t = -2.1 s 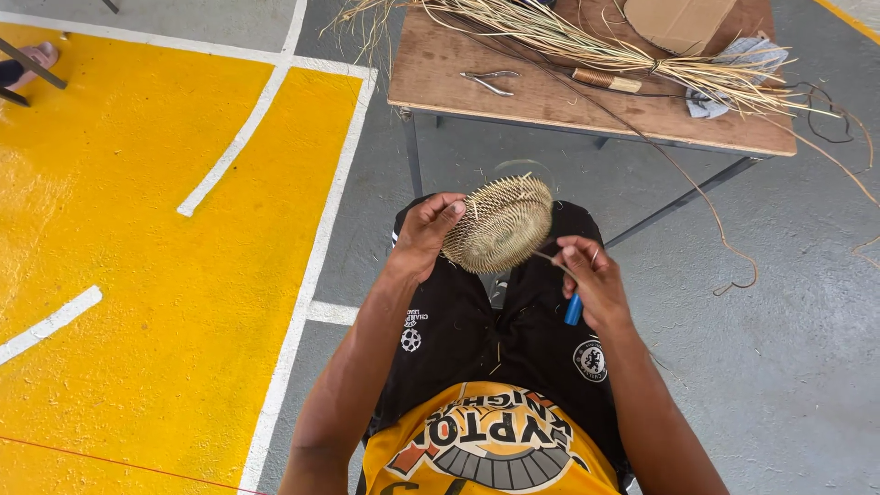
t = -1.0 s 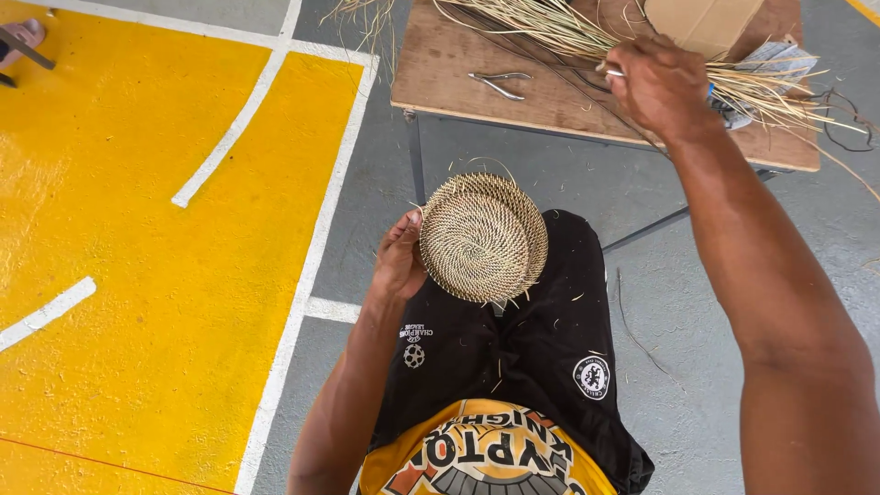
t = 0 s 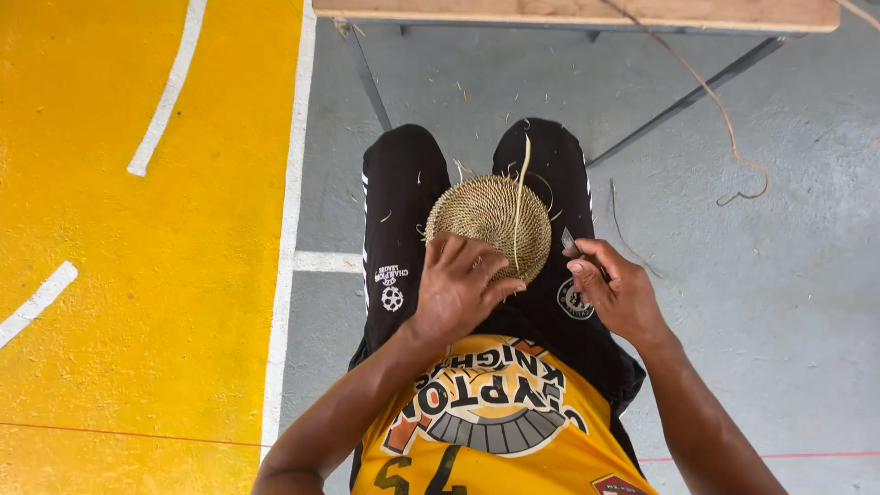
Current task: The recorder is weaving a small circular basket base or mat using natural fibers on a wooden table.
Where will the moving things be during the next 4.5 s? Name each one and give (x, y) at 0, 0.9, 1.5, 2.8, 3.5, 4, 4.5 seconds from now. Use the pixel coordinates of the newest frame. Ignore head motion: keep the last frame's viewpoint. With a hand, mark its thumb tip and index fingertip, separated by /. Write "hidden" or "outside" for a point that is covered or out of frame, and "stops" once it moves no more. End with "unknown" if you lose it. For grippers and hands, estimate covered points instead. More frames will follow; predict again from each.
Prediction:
wooden-handled knife: (575, 250) (536, 285) (621, 221) (540, 278) (557, 275) (540, 278) (527, 279)
left hand: (517, 281)/(500, 263) (514, 281)/(510, 272) (495, 286)/(489, 282) (505, 277)/(500, 271) stops
right hand: (572, 265)/(567, 253) (532, 301)/(561, 246) (610, 237)/(621, 217) (536, 291)/(544, 243) (549, 292)/(541, 251) (538, 288)/(560, 243) (525, 292)/(549, 241)

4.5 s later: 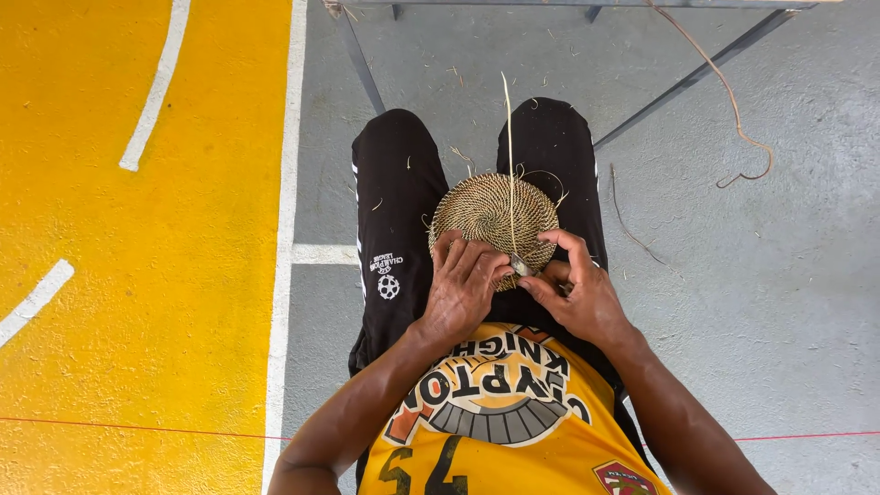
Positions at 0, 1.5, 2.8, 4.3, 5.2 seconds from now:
wooden-handled knife: (527, 272) (541, 266) (543, 269) (555, 263) (637, 229)
right hand: (525, 286)/(548, 234) (534, 281)/(543, 234) (539, 285)/(552, 244) (546, 282)/(546, 241) (625, 247)/(619, 219)

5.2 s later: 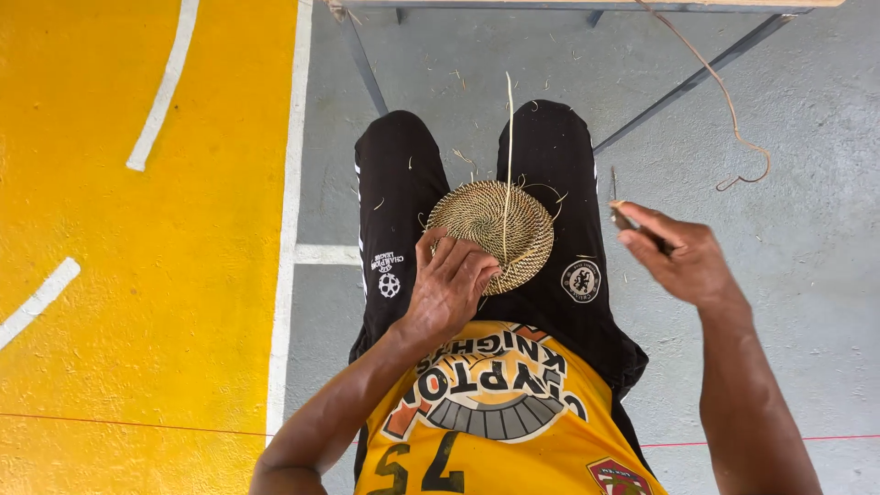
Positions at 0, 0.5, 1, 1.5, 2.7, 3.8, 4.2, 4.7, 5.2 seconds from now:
round woven basket: (490, 237) (488, 237) (486, 239) (483, 243) (507, 244) (532, 271) stops
wooden-handled knife: (630, 224) (542, 263) (550, 260) (559, 253) (859, 33) (867, 52) outside hidden hidden
blue-handled awl: hidden hidden hidden hidden (810, 115) (868, 105) outside hidden hidden
long tan fiber strand: hidden outside outside outside outside (817, 29) outside hidden hidden
left hand: (496, 272)/(490, 268) (501, 272)/(495, 269) (502, 276)/(495, 270) (497, 279)/(493, 273) (526, 301)/(518, 292) outside outside outside outside
right hand: (618, 242)/(611, 214) (539, 282)/(544, 253) (540, 281)/(541, 252) (556, 267)/(549, 240) (838, 13)/(837, 12) (832, 49)/(835, 51) outside unknown

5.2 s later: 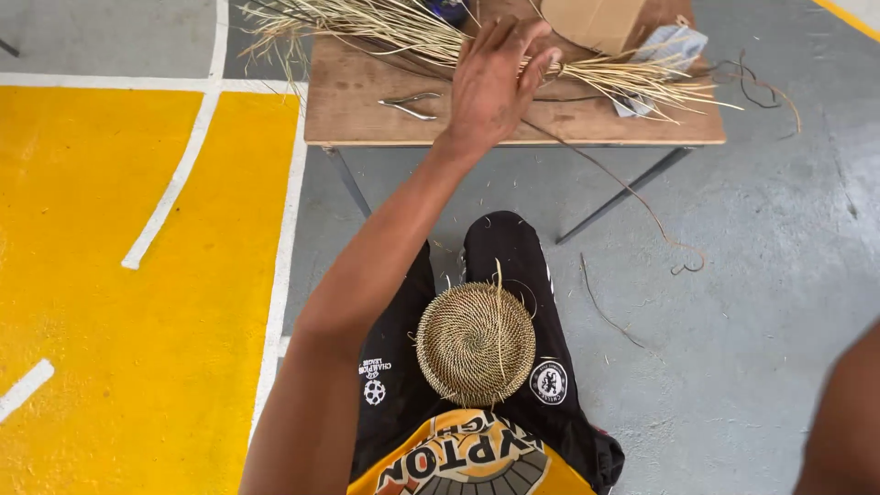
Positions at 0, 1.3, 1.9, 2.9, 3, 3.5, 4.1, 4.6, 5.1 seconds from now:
wooden-handled knife: hidden (728, 248) (564, 260) (548, 280) (546, 282) (551, 275) stops
blue-handled awl: hidden (665, 277) (533, 303) hidden hidden hidden hidden hidden hidden
long tan fiber strand: hidden (488, 269) (458, 262) (407, 352) (403, 355) (398, 367) (393, 381) (389, 383) (484, 303)
left hand: (553, 68)/(547, 33) (225, 284)/(251, 291) (373, 331)/(363, 321) (498, 293)/(500, 281) (495, 293)/(495, 282) (481, 304)/(484, 292) (478, 314)/(481, 309) (470, 321)/(474, 317) (483, 313)/(484, 305)

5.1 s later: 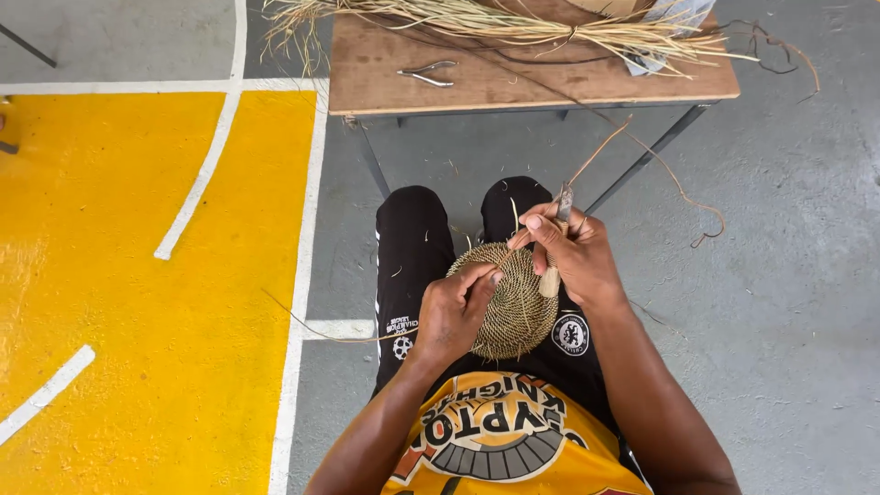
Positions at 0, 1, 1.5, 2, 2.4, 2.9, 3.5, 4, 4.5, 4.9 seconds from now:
wooden-handled knife: (558, 238) (584, 227) (558, 243) (563, 239) (580, 234) (589, 223) (549, 245) (539, 248) (581, 238) (641, 234)
long tan fiber strand: (498, 260) (525, 250) (517, 260) (516, 262) (508, 263) (524, 247) (516, 244) (528, 223) (560, 225) (575, 229)
left hand: (497, 279)/(498, 272) (491, 287)/(495, 275) (493, 292)/(498, 279) (489, 297)/(494, 292) (479, 295)/(477, 281) (476, 297)/(477, 287) (488, 282)/(489, 276) (489, 270)/(490, 266) (472, 296)/(476, 286) (439, 278)/(440, 271)
right hand: (535, 219)/(526, 220) (568, 205)/(559, 193) (531, 233)/(523, 224) (540, 224)/(529, 213) (553, 214)/(545, 202) (571, 195)/(562, 189) (517, 234)/(511, 221) (518, 233)/(511, 221) (555, 222)/(548, 206) (633, 205)/(625, 198)

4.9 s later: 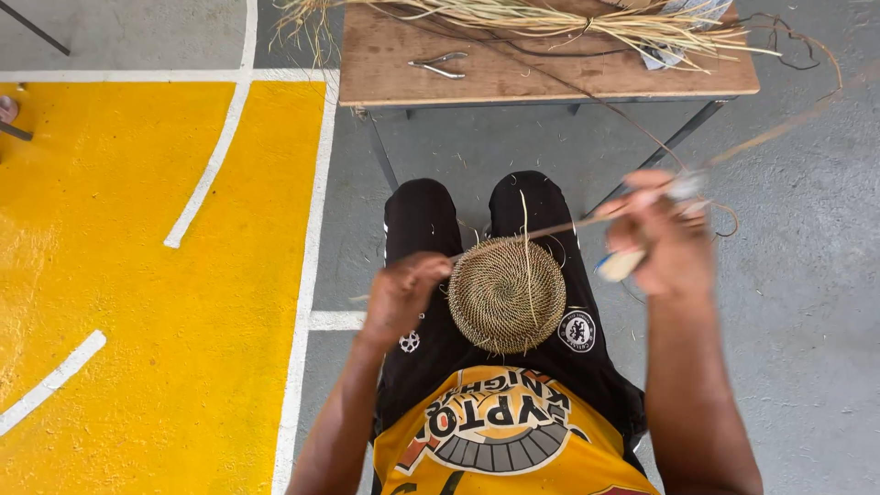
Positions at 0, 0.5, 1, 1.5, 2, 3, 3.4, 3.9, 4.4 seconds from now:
wooden-handled knife: (653, 228) (762, 205) (637, 226) (750, 158) (584, 242) (589, 262) (573, 259) (557, 275) (573, 269)
blue-handled awl: (604, 261) (687, 240) hidden hidden hidden hidden (553, 300) (546, 321) (553, 307)
long tan fiber strand: (584, 223) (592, 189) (592, 204) (628, 169) (428, 133) (364, 311) (324, 436) (377, 366) (372, 367)
left hand: (444, 270)/(445, 263) (388, 285)/(389, 279) (421, 297)/(424, 294) (411, 293)/(419, 291) (425, 207)/(443, 209) (495, 286)/(487, 268) (509, 299)/(519, 297) (515, 303)/(522, 291) (505, 305)/(510, 290)
right hand: (646, 198)/(637, 191) (776, 169)/(783, 158) (618, 201)/(615, 204) (719, 121)/(722, 130) (548, 228)/(541, 222) (558, 260)/(550, 254) (565, 227)/(549, 248) (568, 224)/(538, 269) (567, 233)/(552, 258)

